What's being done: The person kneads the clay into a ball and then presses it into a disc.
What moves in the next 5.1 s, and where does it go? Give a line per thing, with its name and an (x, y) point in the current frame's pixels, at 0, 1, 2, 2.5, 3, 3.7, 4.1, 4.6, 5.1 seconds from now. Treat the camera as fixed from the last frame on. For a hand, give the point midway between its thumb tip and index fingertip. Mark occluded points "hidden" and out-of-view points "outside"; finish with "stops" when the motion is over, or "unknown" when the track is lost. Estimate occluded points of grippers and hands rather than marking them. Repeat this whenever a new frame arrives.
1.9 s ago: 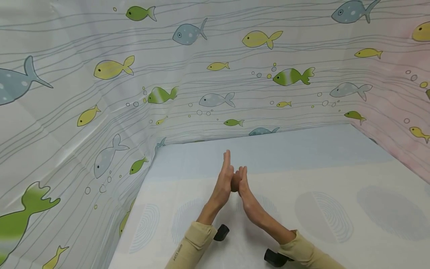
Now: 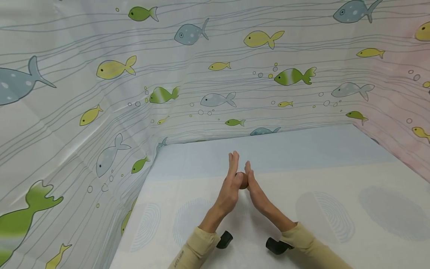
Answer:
right hand: (245, 167) (243, 166) (253, 158) (245, 169) (242, 172) (249, 160) (255, 155) (250, 166) (247, 168)

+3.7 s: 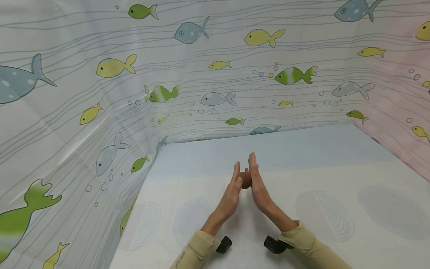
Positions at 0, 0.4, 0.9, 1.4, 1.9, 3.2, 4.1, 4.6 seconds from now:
right hand: (250, 160) (256, 155) (250, 165) (247, 167) (248, 162) (247, 163) (234, 181) (239, 188)

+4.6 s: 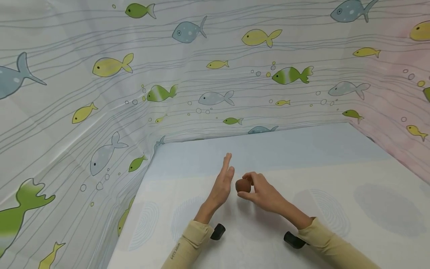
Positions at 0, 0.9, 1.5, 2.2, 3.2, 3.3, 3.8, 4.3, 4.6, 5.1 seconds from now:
brown clay lump: (243, 186) (252, 196) (252, 198) hidden hidden hidden hidden hidden hidden hidden
left hand: (228, 161) (225, 163) (231, 173) (224, 178) (221, 182) (221, 181) (220, 180) stops
right hand: (237, 187) (245, 198) (239, 195) (234, 194) stops

